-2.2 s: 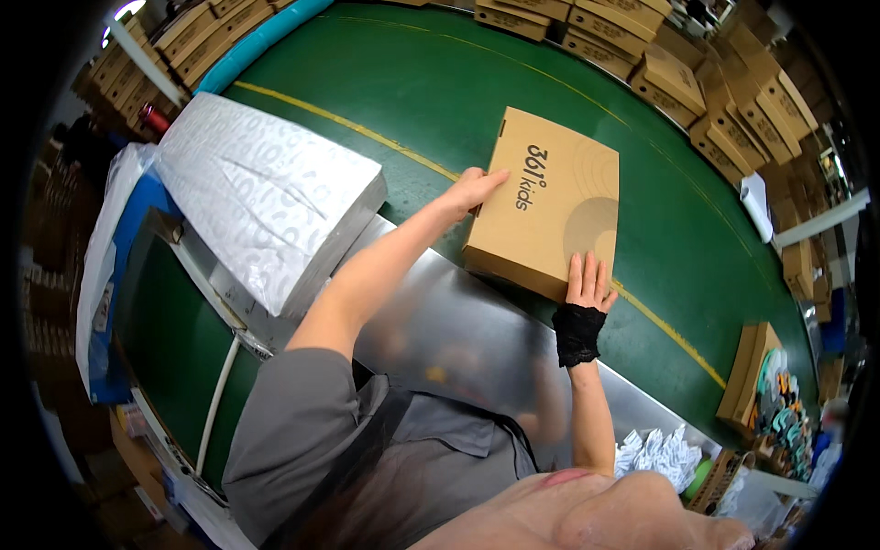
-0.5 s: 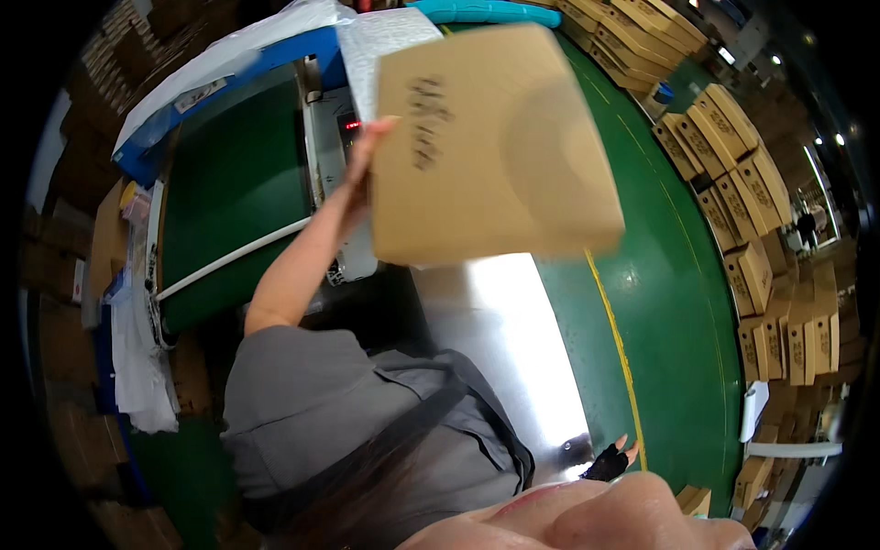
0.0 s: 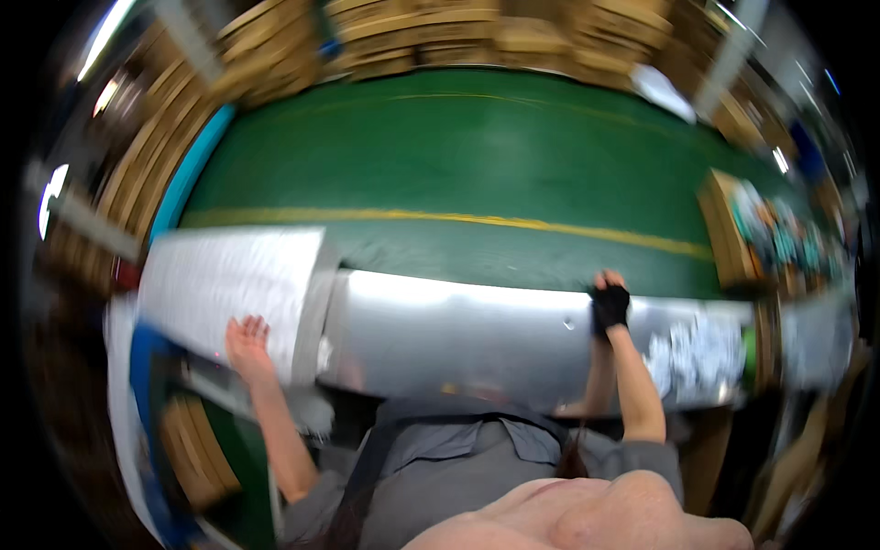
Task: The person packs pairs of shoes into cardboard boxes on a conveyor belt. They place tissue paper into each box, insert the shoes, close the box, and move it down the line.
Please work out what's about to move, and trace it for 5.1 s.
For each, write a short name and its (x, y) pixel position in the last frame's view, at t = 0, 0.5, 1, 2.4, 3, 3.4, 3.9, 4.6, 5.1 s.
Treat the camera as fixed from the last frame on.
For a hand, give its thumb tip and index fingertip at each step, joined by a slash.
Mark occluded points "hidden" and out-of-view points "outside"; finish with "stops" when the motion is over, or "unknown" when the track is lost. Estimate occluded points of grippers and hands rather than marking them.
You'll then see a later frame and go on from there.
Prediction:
brown 361 kids shoebox: (726, 231) (739, 234) (719, 236) (636, 226) (628, 210) (566, 229) (557, 223) (527, 214) (527, 217)
gray, teal and orange sneaker: (756, 231) (756, 231) (756, 231) (494, 332) (489, 373) stops
gray, teal and orange sneaker: hidden (774, 225) (774, 225) (519, 273) (504, 320) stops
small white desiccant packet: hidden hidden hidden hidden hidden hidden (625, 355) (508, 248) (508, 248)
left hand: (234, 329)/(239, 321) (552, 355)/(550, 313) (551, 359)/(548, 314) (457, 232)/(459, 218) (560, 270)/(554, 242) (503, 272)/(482, 276) (300, 261)/(296, 251) (268, 289)/(256, 285) (171, 263)/(176, 271)
right hand: (600, 283)/(603, 279) (711, 258)/(714, 267) (711, 255)/(708, 262) (547, 372)/(554, 341) (600, 267)/(623, 230) (680, 299)/(677, 298) (621, 350)/(624, 345) (523, 274)/(510, 258) (518, 275)/(500, 261)

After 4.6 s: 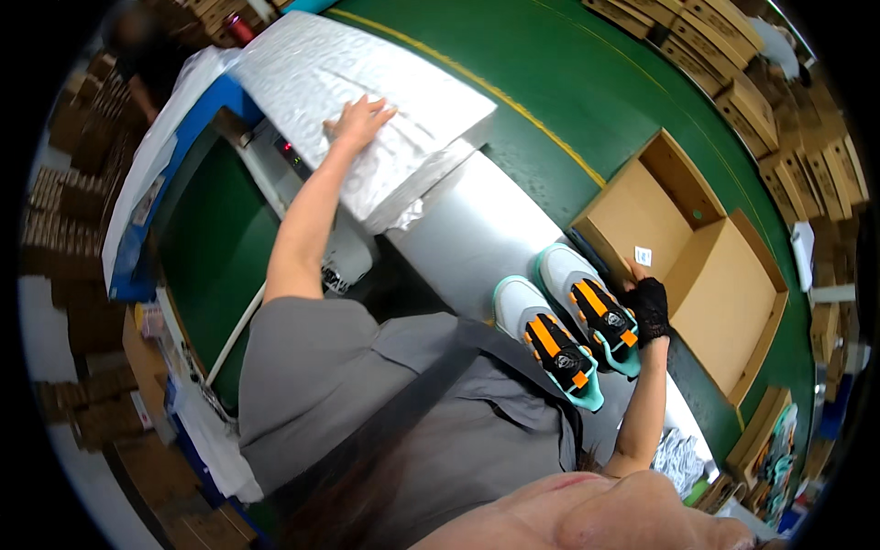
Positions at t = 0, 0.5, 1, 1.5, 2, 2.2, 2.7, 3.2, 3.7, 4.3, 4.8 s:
brown 361 kids shoebox: (667, 241) (669, 245) (684, 299) (684, 299) (684, 299) (684, 299) (684, 299) (684, 299) (684, 299) (684, 299) (708, 210)
gray, teal and orange sneaker: (547, 344) (547, 344) (547, 344) (547, 344) (541, 340) (562, 326) (665, 237) hidden hidden hidden hidden
gray, teal and orange sneaker: (591, 307) (591, 307) (591, 307) (591, 307) (591, 307) (591, 307) (591, 307) (591, 307) (594, 308) (660, 192) (672, 215)
white patterned tissue paper sheet: (360, 113) (356, 107) (757, 207) (722, 277) (713, 291) (696, 287) (718, 275) (694, 261) (688, 250) stops
left hand: (393, 115)/(381, 104) (312, 30)/(311, 42) (793, 195)/(782, 184) (611, 175)/(606, 135) (608, 180)/(605, 183) (584, 172)/(582, 172) (631, 162)/(626, 158) (635, 255)/(641, 233) (564, 325)/(615, 287) (660, 170)/(652, 187) (612, 140)/(612, 148)
right hand: (628, 283)/(628, 261) (624, 281)/(620, 257) (716, 252)/(711, 257) (747, 422)/(752, 420) (561, 395)/(567, 383) (587, 386)/(591, 387) (672, 241)/(677, 246) (664, 312)/(679, 303) (623, 359)/(614, 348) (647, 334)/(645, 325) (672, 291)/(699, 282)

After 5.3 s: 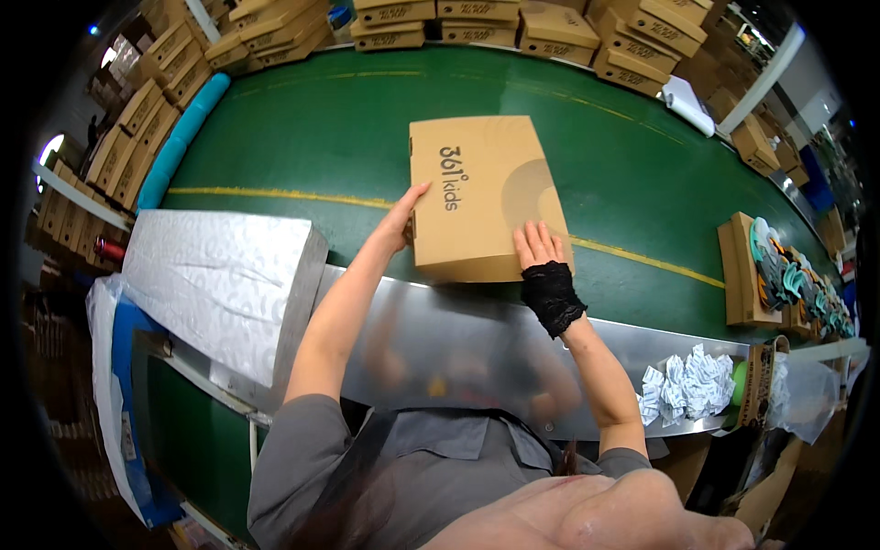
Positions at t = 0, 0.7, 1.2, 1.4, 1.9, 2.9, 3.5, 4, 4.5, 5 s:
brown 361 kids shoebox: (485, 197) (199, 278) hidden hidden hidden hidden hidden hidden hidden hidden
small white desiccant packet: (612, 388) (612, 388) (610, 382) (608, 361) (615, 291) hidden (620, 287) (623, 286) stops
left hand: (425, 182)/(439, 195) (191, 328)/(206, 298) (260, 285)/(264, 269) (414, 263)/(402, 237) (447, 269)/(426, 241) stops
right hand: (527, 256)/(519, 230) (565, 337)/(572, 314) (603, 386)/(613, 383) (606, 364)/(608, 365) (614, 295)/(618, 292) (619, 297)/(627, 286) (620, 293)/(623, 285) (620, 295)/(626, 290) stops

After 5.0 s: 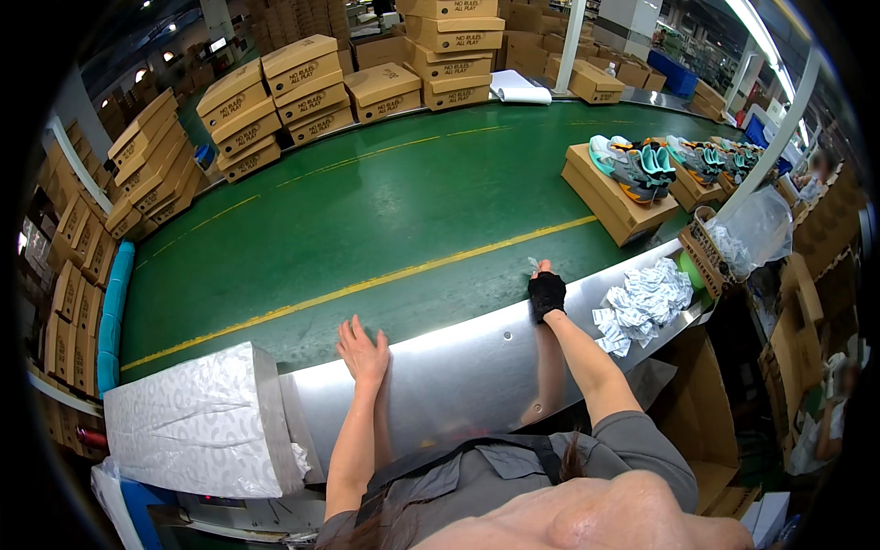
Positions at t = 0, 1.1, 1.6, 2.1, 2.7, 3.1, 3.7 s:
brown 361 kids shoebox: (615, 195) (615, 195) (603, 200) (551, 218) (547, 228) (547, 228) (527, 211)
gray, teal and orange sneaker: (623, 170) (623, 170) (623, 170) (623, 170) (522, 212) (444, 412) (447, 414)
gray, teal and orange sneaker: (643, 158) (643, 158) (643, 158) (643, 158) (566, 183) (441, 364) (432, 368)
small white desiccant packet: (533, 261) hidden (382, 331) (382, 331) (361, 324) (404, 283) (452, 267)
left hand: (380, 334)/(353, 319) (388, 341)/(390, 334) (382, 340)/(379, 335) (384, 339)/(381, 334) (362, 331)/(362, 333) (403, 293)/(405, 294) (453, 278)/(450, 271)
right hand: (537, 275)/(541, 269) (418, 316)/(417, 307) (631, 220)/(629, 234) (525, 260)/(526, 252) (552, 253)/(563, 234) (501, 404)/(496, 390) (532, 271)/(539, 232)

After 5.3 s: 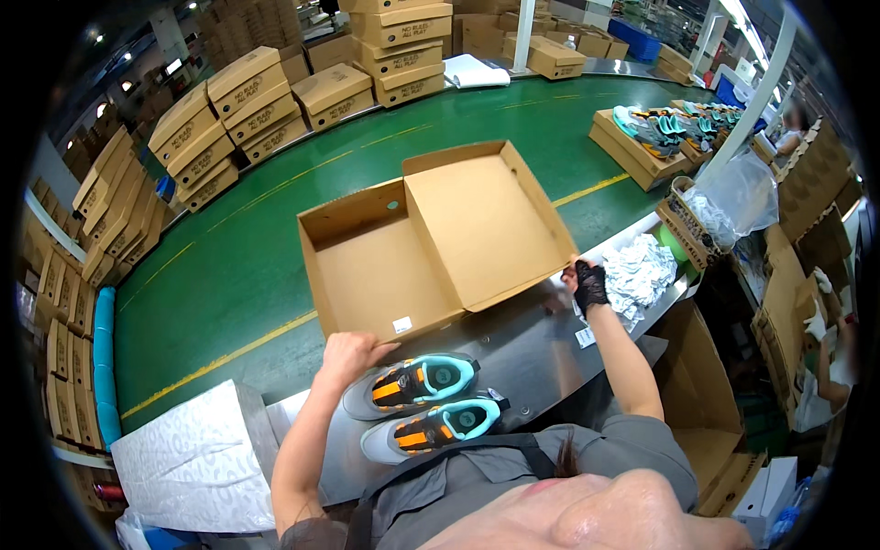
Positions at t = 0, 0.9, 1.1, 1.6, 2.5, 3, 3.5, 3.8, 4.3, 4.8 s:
brown 361 kids shoebox: (413, 254) (393, 253) (389, 260) (417, 255) (400, 333) stops
gray, teal and orange sneaker: (430, 430) (430, 430) (430, 430) (430, 430) (430, 430) (430, 430) (418, 425) (407, 247) hidden hidden
white patterned tissue paper sheet: (193, 461) (191, 463) (192, 468) (193, 465) (419, 197) (452, 236) (421, 243) (381, 259) (402, 235) (395, 245)
left hand: (390, 351)/(377, 343) (238, 467)/(206, 471) (237, 461)/(208, 456) (145, 470)/(150, 472) (370, 280)/(344, 244) (285, 322)/(293, 336) (312, 329)/(312, 326) (265, 332)/(266, 331) (373, 253)/(369, 246) (391, 334)/(368, 291)
right hand: (571, 257)/(571, 259) (402, 333)/(385, 315) (403, 335)/(378, 324) (440, 325)/(416, 317) (520, 168)/(517, 175) (585, 250)/(593, 239) (475, 426)/(472, 418) (437, 268)/(438, 267) (386, 329)/(386, 317) (481, 353)/(476, 345)

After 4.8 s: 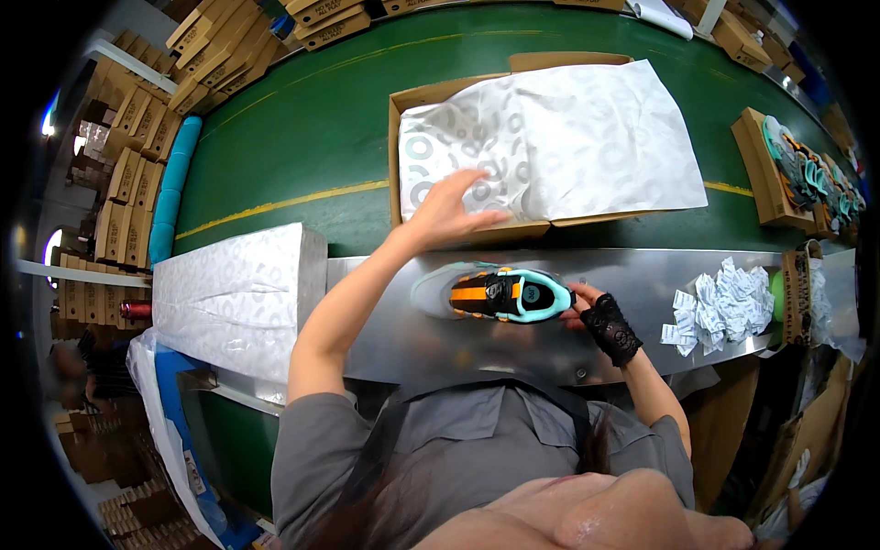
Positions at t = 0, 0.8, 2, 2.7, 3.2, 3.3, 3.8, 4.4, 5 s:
brown 361 kids shoebox: (495, 158) (495, 158) (466, 181) (217, 408) hidden hidden hidden hidden hidden
gray, teal and orange sneaker: (492, 294) (469, 149) hidden hidden hidden hidden hidden hidden hidden
small white desiccant packet: hidden hidden hidden (660, 328) (655, 276) (654, 266) (645, 219) stops
left hand: (494, 236)/(487, 180) (463, 136)/(473, 147) (375, 196)/(406, 188) (215, 393)/(226, 373) (452, 229)/(432, 204) (465, 226)/(443, 203) (461, 226)/(436, 205) stops
right hand: (572, 295)/(570, 284) (575, 243)/(571, 235) (547, 227)/(530, 194) (644, 333)/(654, 322) (644, 258)/(647, 254) (646, 250)/(648, 243) (645, 225)/(648, 216) stops

